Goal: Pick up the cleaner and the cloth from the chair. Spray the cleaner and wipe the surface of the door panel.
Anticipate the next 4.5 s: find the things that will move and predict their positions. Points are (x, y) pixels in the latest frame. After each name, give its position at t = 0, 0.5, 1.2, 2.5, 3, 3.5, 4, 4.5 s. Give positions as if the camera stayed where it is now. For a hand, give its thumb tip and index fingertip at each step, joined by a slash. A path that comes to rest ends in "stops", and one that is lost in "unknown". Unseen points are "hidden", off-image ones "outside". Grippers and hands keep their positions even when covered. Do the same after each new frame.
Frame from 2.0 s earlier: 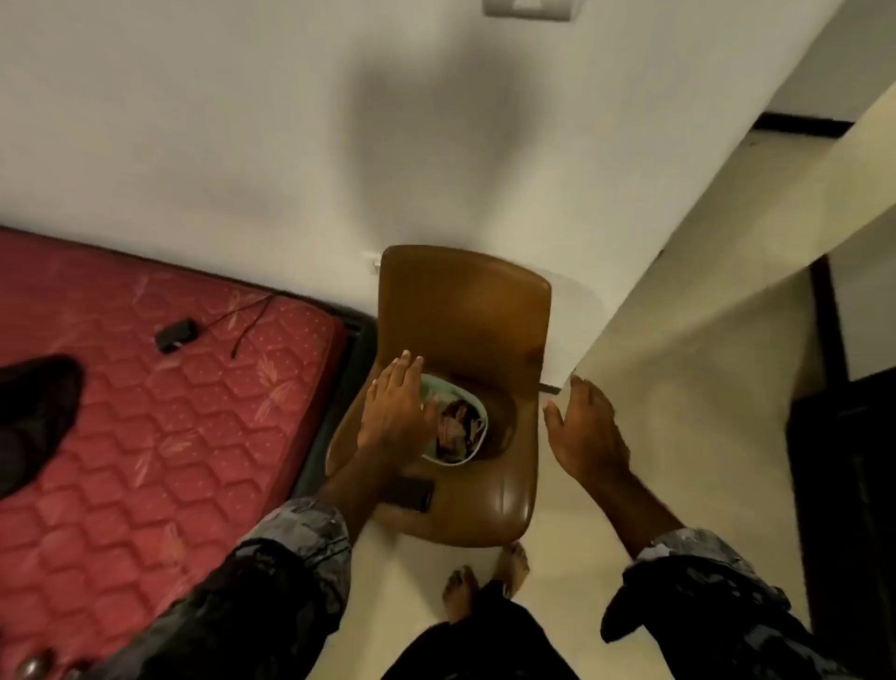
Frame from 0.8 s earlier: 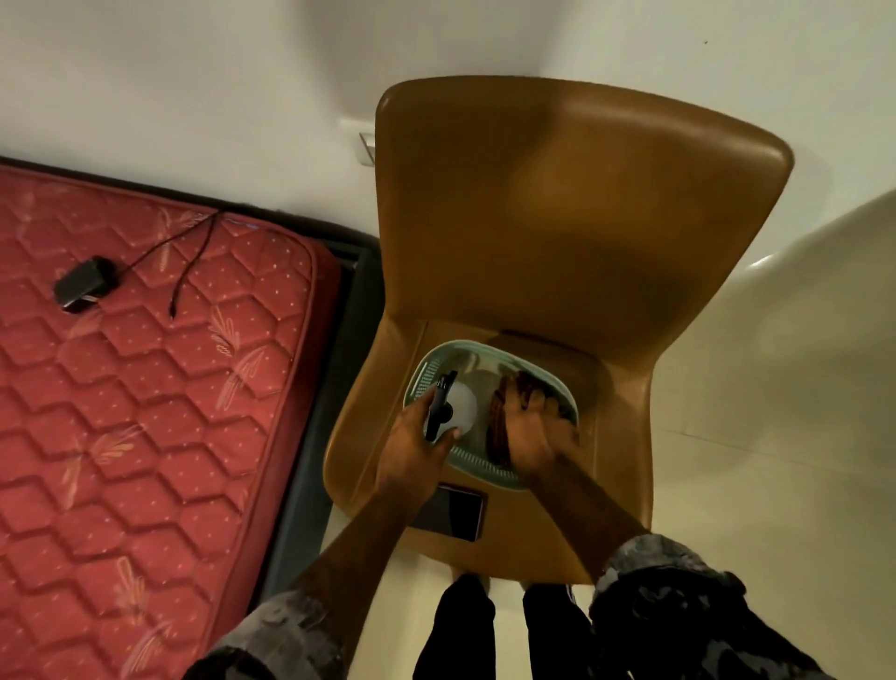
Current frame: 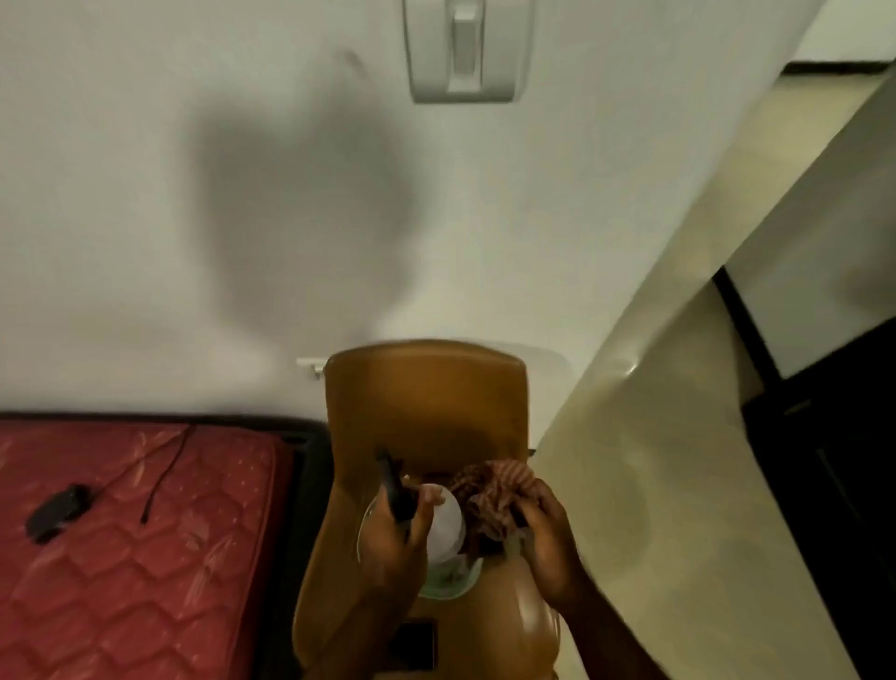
white spray bottle with black trigger: (431, 519) (688, 503) outside hidden hidden hidden hidden hidden
red checkered cloth: (491, 498) (813, 506) outside hidden hidden hidden hidden hidden
left hand: (428, 489)/(405, 464) (745, 438)/(718, 455) outside unknown
right hand: (509, 494)/(500, 478) (854, 506)/(812, 466) outside unknown

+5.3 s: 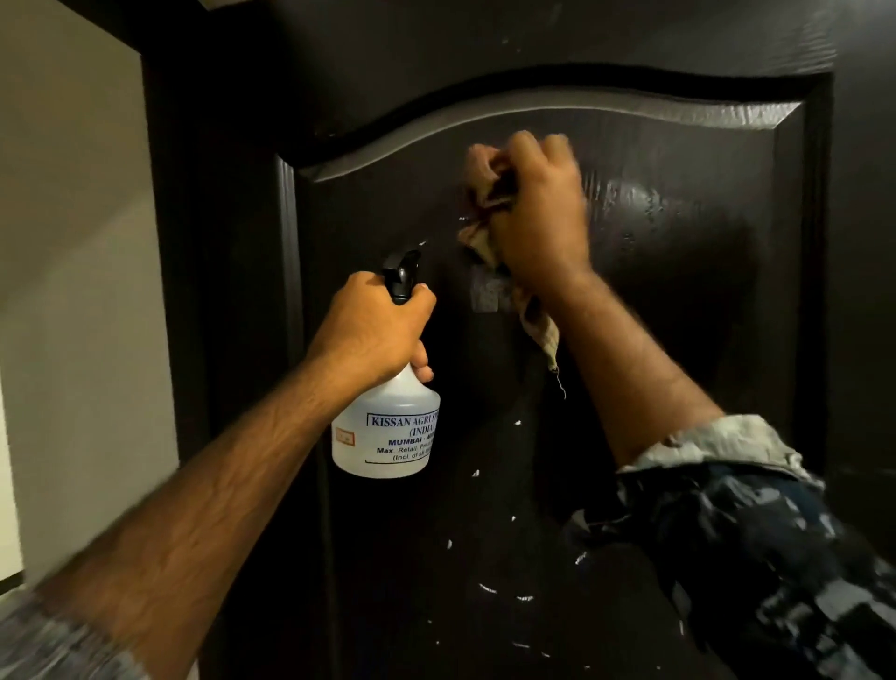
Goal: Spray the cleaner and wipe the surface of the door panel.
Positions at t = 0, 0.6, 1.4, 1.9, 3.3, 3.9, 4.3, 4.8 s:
white spray bottle with black trigger: (388, 404) (375, 426) (340, 448) (339, 444) (335, 527) (347, 564) (365, 567) (336, 621)
red checkered cloth: (493, 224) (465, 220) (480, 390) (473, 241) (391, 308) (439, 524) (513, 371) (464, 527)
left hand: (421, 289)/(424, 334) (394, 323)/(400, 362) (363, 334)/(373, 394) (362, 328)/(373, 382) (365, 408)/(368, 464) (389, 433)/(388, 493) (400, 437)/(403, 486) (383, 473)/(390, 498)
right hand: (482, 205)/(502, 162) (456, 220)/(469, 149) (404, 450)/(401, 414) (471, 222)/(471, 166) (385, 348)/(400, 291) (434, 534)/(434, 509) (500, 408)/(522, 352) (454, 524)/(464, 489)

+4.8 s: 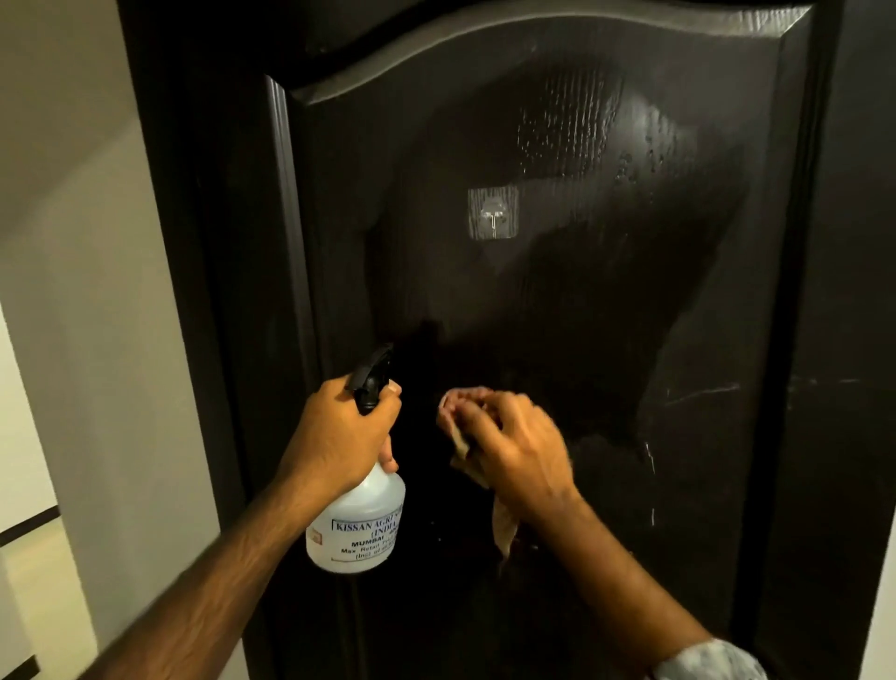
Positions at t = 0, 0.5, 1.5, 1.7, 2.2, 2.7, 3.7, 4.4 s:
white spray bottle with black trigger: (357, 502) (396, 537) (466, 623) (464, 637) (480, 636) (446, 621) (298, 676) (278, 605)
red checkered cloth: (466, 435) (477, 518) (538, 505) (534, 588) (635, 503) (679, 490) (419, 628) (330, 349)
left hand: (393, 382)/(400, 405) (429, 428)/(438, 439) (497, 516)/(508, 523) (497, 525)/(509, 531) (511, 532)/(523, 533) (477, 509)/(487, 513) (327, 550)/(340, 544) (292, 494)/(310, 487)
right hand: (457, 431)/(466, 403) (478, 535)/(476, 506) (534, 520)/(545, 493) (528, 602)/(533, 582) (631, 501)/(645, 483) (689, 488)/(698, 473) (434, 650)/(412, 628) (334, 360)/(340, 343)

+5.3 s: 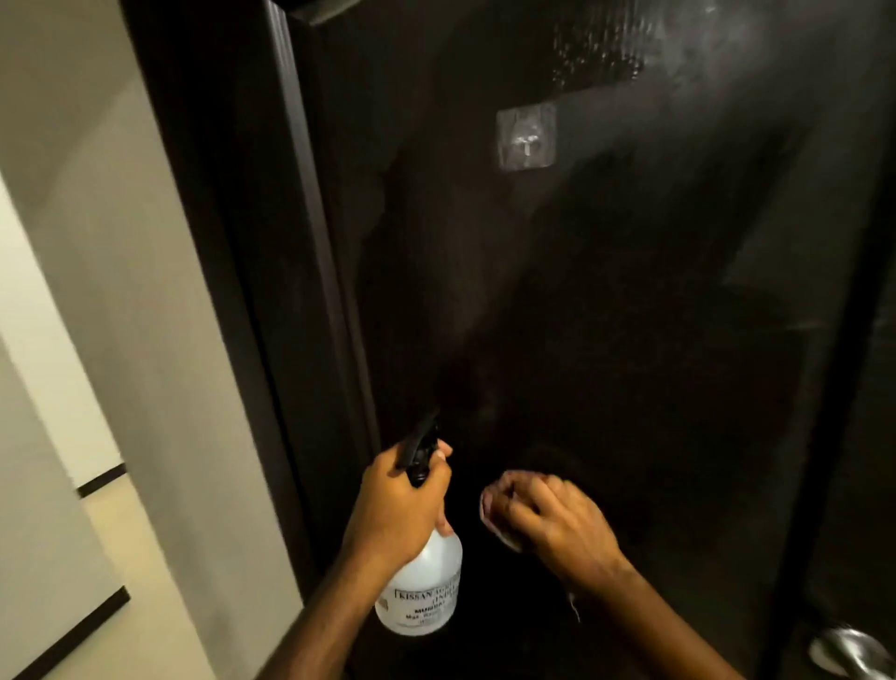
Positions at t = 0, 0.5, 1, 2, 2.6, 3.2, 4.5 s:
white spray bottle with black trigger: (420, 564) (534, 537) (569, 547) (729, 498) (787, 491) (632, 474) (678, 586)
red checkered cloth: (503, 506) (821, 294) (785, 450) (882, 384) (884, 419) (774, 249) (850, 549)
left hand: (439, 457)/(453, 456) (543, 436)/(554, 430) (586, 444)/(601, 442) (787, 374)/(785, 398) (876, 362)/(870, 402) (665, 352)/(670, 372) (715, 476)/(733, 479)
right hand: (517, 525)/(498, 501) (845, 295)/(848, 270) (778, 457)/(793, 431) (866, 395)/(895, 359) (850, 423)/(870, 388) (769, 254)/(781, 219) (849, 542)/(857, 529)

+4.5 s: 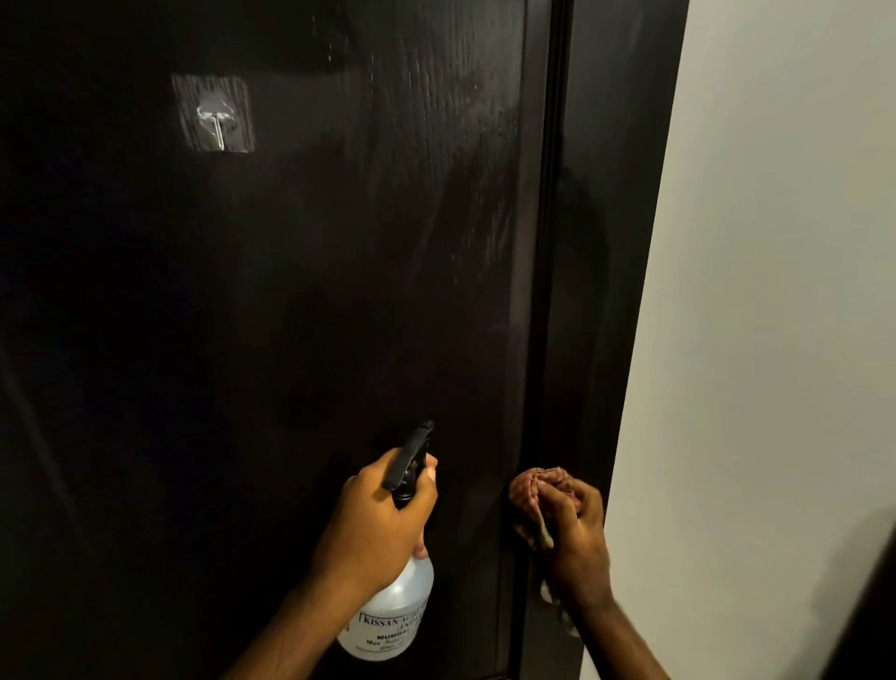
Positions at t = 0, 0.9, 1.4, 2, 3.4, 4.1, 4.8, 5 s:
white spray bottle with black trigger: (389, 587) (327, 668) outside outside outside outside outside outside
red checkered cloth: (539, 502) (476, 554) (350, 586) (185, 484) (531, 554) (295, 569) (445, 553) (516, 547)
left hand: (427, 468)/(441, 468) (354, 550)/(363, 536) (217, 639)/(225, 617) outside (378, 671)/(398, 651) outside/(300, 656) (335, 676)/(350, 647) (366, 671)/(382, 643)
right hand: (538, 497)/(543, 484) (475, 547)/(478, 537) (353, 592)/(347, 570) (178, 498)/(194, 464) (524, 565)/(529, 529) (302, 579)/(300, 549) (438, 562)/(447, 539) (510, 560)/(514, 527)

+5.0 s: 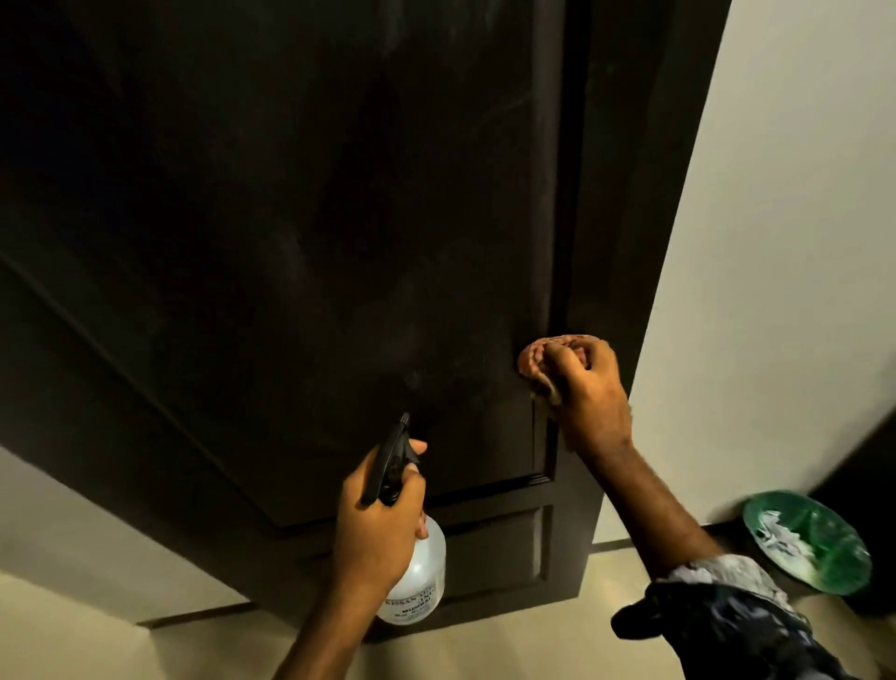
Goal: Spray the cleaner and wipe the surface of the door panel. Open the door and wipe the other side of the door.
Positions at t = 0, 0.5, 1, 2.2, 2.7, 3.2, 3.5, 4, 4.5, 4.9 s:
white spray bottle with black trigger: (412, 555) (464, 543) (481, 546) (514, 544) (519, 557) (480, 639) outside outside outside hidden
red checkered cloth: (549, 366) (601, 417) (611, 435) (609, 434) (637, 384) (640, 371) (674, 424) (758, 658) outside outside
dark wooden panel door: (350, 259) (350, 259) (350, 259) (350, 259) (363, 258) (356, 251) (355, 261) (393, 334) (345, 455) (265, 627)
left hand: (411, 470)/(422, 449) (468, 457)/(483, 440) (485, 463)/(497, 446) (530, 457)/(545, 447) (520, 468)/(535, 454) (470, 532)/(488, 514) (491, 584)/(510, 566) outside outside unknown
right hand: (542, 378)/(547, 348) (580, 420)/(616, 398) (631, 401)/(624, 409) (627, 414)/(600, 416) (635, 378)/(651, 364) (629, 355)/(625, 351) (660, 411)/(657, 403) (715, 632)/(722, 595) outside outside

